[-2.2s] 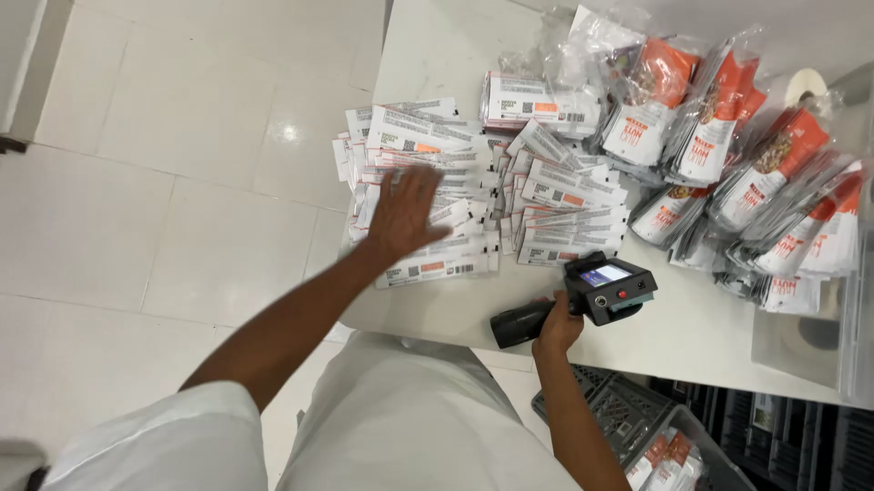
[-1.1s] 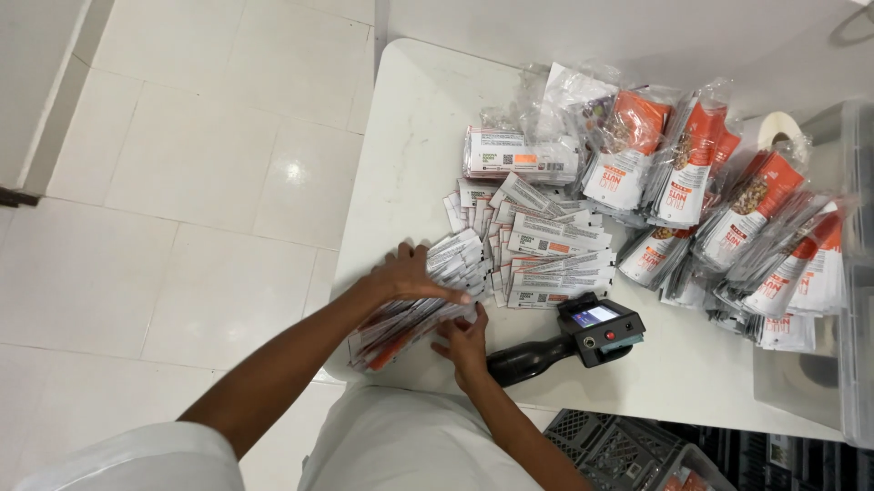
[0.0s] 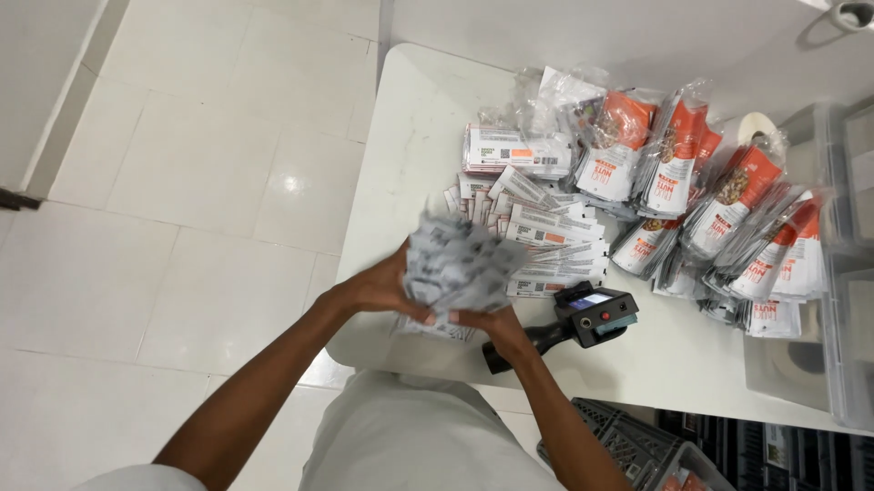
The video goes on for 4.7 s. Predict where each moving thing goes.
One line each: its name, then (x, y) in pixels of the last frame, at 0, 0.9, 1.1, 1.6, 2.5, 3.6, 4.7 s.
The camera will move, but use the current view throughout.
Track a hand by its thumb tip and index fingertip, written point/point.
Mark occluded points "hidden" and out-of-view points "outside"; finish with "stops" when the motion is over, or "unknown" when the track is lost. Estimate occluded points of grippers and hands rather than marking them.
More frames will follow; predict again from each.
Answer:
bunch of orange and white nut pouches: (457, 270) (449, 336) (444, 330) (455, 296) (468, 350) (561, 274) (555, 254)
left hand: (443, 325)/(439, 235) (473, 293)/(430, 256) (423, 269)/(402, 263) (476, 298)/(448, 262) (429, 340)/(461, 228) (580, 179)/(544, 207) (540, 181)/(555, 164)
right hand: (435, 313)/(462, 269) (470, 303)/(458, 305) (472, 297)/(461, 302) (522, 261)/(491, 242) (480, 312)/(460, 308) (559, 246)/(559, 241) (535, 244)/(544, 203)

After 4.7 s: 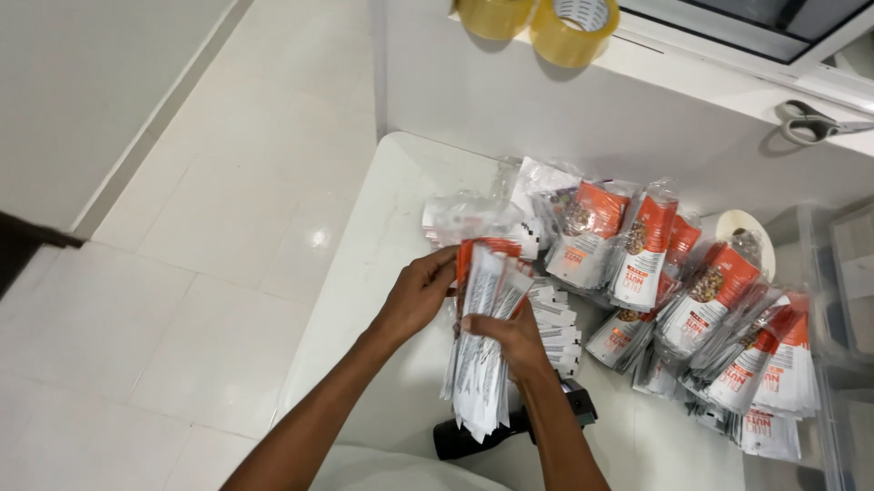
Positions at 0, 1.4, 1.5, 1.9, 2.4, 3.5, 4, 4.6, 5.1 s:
bunch of orange and white nut pouches: (485, 334) (435, 389) (433, 386) (457, 367) (664, 257) (656, 255) stops
bunch of orange and white nut pouches: (552, 325) (552, 325) (552, 325) (552, 325) (516, 307) (511, 298) (471, 303) (437, 334) (439, 338)
clear plastic bag: hidden (429, 319) (424, 316) (452, 309) (681, 221) stops
left hand: (464, 264)/(483, 249) (431, 379)/(417, 372) (427, 382)/(400, 351) (443, 396)/(429, 362) (518, 324)/(513, 275) (512, 330)/(480, 295) (472, 334)/(464, 314) (446, 357)/(441, 302) (456, 361)/(421, 269)
right hand: (457, 323)/(477, 284) (411, 394)/(439, 329) (414, 389)/(439, 329) (436, 397)/(477, 341) (608, 271)/(627, 284) (498, 348)/(512, 329) (472, 330)/(505, 325) (432, 342)/(447, 327) (460, 332)/(490, 301)

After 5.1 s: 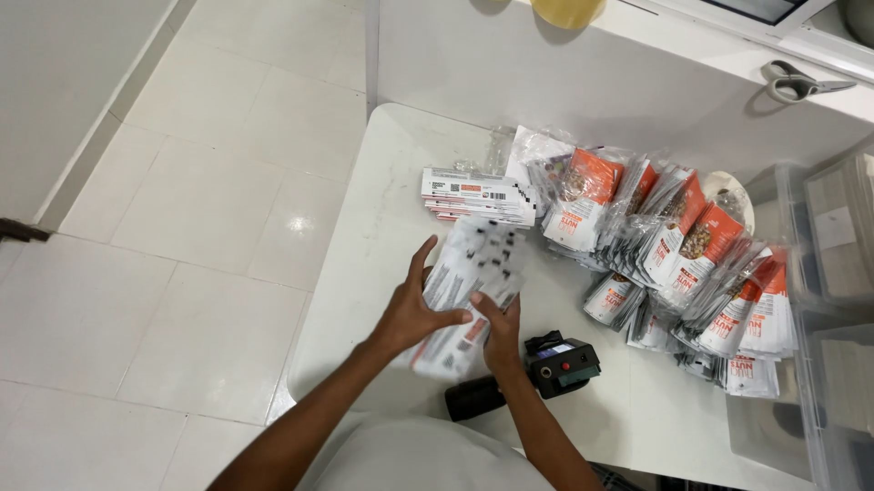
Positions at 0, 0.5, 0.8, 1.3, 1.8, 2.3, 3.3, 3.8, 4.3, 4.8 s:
bunch of orange and white nut pouches: (464, 297) (451, 295) (462, 316) (461, 322) (511, 284) (515, 267) (481, 311) (487, 318) (477, 253) (547, 160)
clear plastic bag: hidden hidden (541, 160) (541, 160) (541, 160) (557, 161) (468, 228) (479, 260) (473, 209) (556, 135)
left hand: (476, 322)/(434, 236) (440, 303)/(448, 282) (431, 379)/(463, 274) (497, 301)/(452, 252) (528, 328)/(495, 279) (558, 156)/(584, 134) (464, 255)/(467, 255) (505, 277)/(480, 287) (485, 238)/(470, 232) (469, 209)/(465, 179)
right hand: (473, 297)/(498, 266) (507, 279)/(471, 284) (470, 297)/(453, 303) (469, 298)/(460, 304) (487, 261)/(504, 269) (500, 257)/(497, 255) (460, 292)/(481, 252) (492, 261)/(483, 274) (470, 258)/(495, 242) (555, 197)/(584, 196)

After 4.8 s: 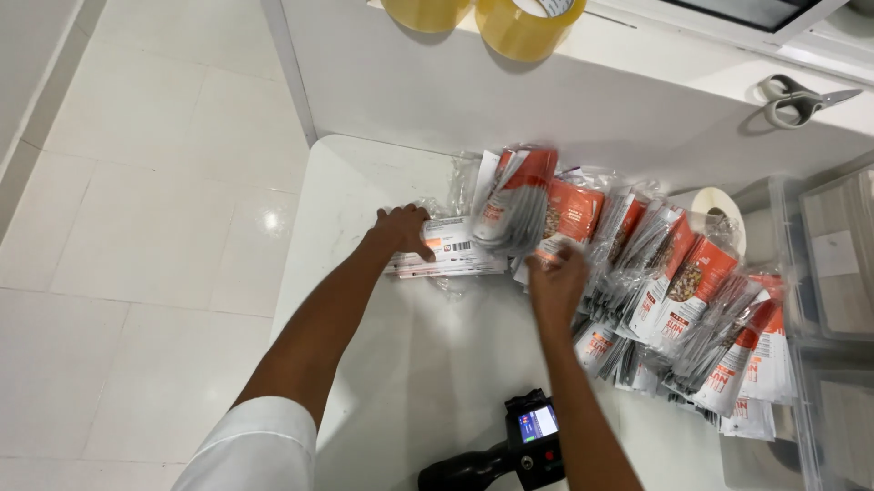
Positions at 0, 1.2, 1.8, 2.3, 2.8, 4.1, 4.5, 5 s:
black handheld inkjet printer: (519, 450) (524, 449) (563, 451) (487, 450) (534, 451) (536, 451) (488, 437) (520, 432)
bunch of orange and white nut pouches: (516, 199) (501, 210) stops
stack of white barcoded pouches: (445, 247) (385, 403) (457, 457) (423, 483) stops
clear plastic bag: (524, 172) (510, 190) stops
white barcoded pouch: hidden hidden hidden (427, 414) (425, 378) (404, 329) stops
white barcoded pouch: hidden hidden hidden hidden hidden (438, 419) (431, 414) (405, 364)
left hand: (432, 259)/(427, 219) (388, 410)/(396, 361) (458, 452)/(470, 389) (419, 420)/(416, 408) (391, 397)/(390, 387) (390, 419)/(403, 414) (416, 423)/(417, 403) (391, 397)/(388, 376)
right hand: (526, 258)/(559, 250) (475, 477)/(478, 486) outside/(533, 481) outside outside outside outside (497, 484)/(505, 488)

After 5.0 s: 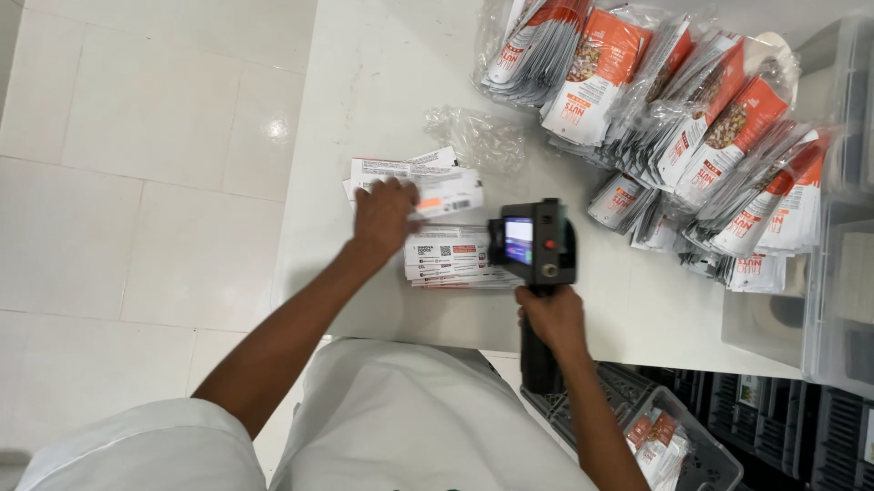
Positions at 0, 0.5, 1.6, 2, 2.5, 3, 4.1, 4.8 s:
black handheld inkjet printer: (539, 267) (557, 263) (548, 265) (502, 268) (502, 266) (514, 267) (539, 270) (525, 268)
white barcoded pouch: (430, 195) (413, 184) hidden hidden hidden hidden hidden hidden
white barcoded pouch: (453, 247) (450, 224) hidden hidden hidden hidden hidden hidden
white barcoded pouch: hidden hidden (464, 249) (398, 187) hidden hidden hidden hidden
left hand: (416, 226)/(413, 207) (419, 236)/(420, 229) (440, 271)/(437, 263) (432, 272)/(429, 257) (432, 271)/(427, 252) (434, 266)/(430, 245) (444, 277)/(443, 279) (440, 264)/(428, 243)
right hand: (518, 295)/(525, 302) (529, 294)/(537, 304) (532, 297)/(542, 302) (497, 304)/(508, 308) (496, 305)/(506, 311) (506, 302)/(516, 309) (525, 306)/(534, 312) (515, 302)/(528, 308)

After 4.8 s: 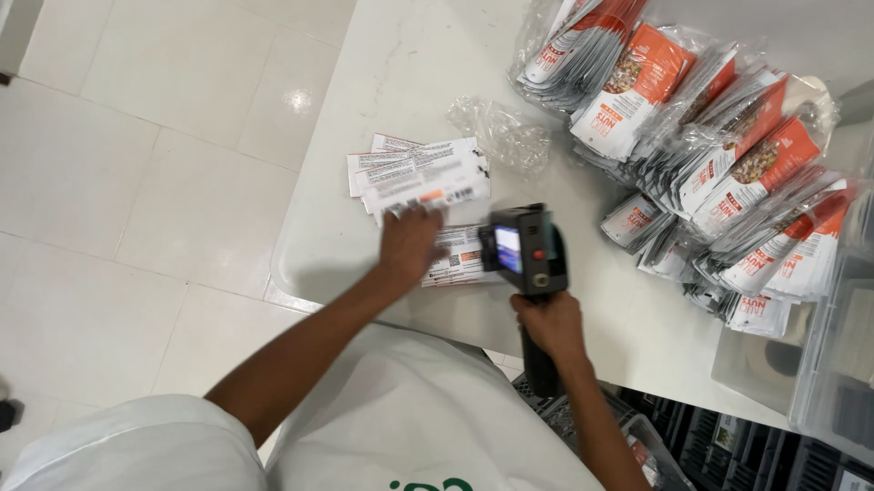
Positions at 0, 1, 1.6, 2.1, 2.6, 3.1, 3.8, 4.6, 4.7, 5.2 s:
black handheld inkjet printer: (531, 270) (570, 273) (572, 270) (565, 270) (534, 273) (518, 280) (555, 279) (540, 283) (571, 280) (553, 279)
white barcoded pouch: hidden (466, 237) (413, 166) (413, 166) (413, 166) hidden hidden hidden hidden hidden
white barcoded pouch: hidden hidden (461, 220) (427, 191) hidden hidden hidden hidden hidden hidden
white barcoded pouch: hidden hidden hidden hidden hidden hidden hidden (471, 256) (476, 254) (432, 204)
left hand: (445, 252)/(437, 230) (436, 251)/(436, 244) (432, 235)/(427, 228) (444, 257)/(445, 251) (444, 257)/(444, 252) (443, 266)/(445, 252) (439, 268)/(447, 257) (442, 267)/(443, 259) (454, 266)/(449, 260) (444, 265)/(445, 257)
right hand: (516, 302)/(527, 310) (542, 304)/(548, 310) (548, 299)/(553, 308) (542, 301)/(550, 309) (518, 305)/(532, 311) (513, 314)/(520, 320) (541, 312)/(551, 318) (527, 312)/(539, 317) (547, 313)/(554, 318) (539, 310)/(551, 317)

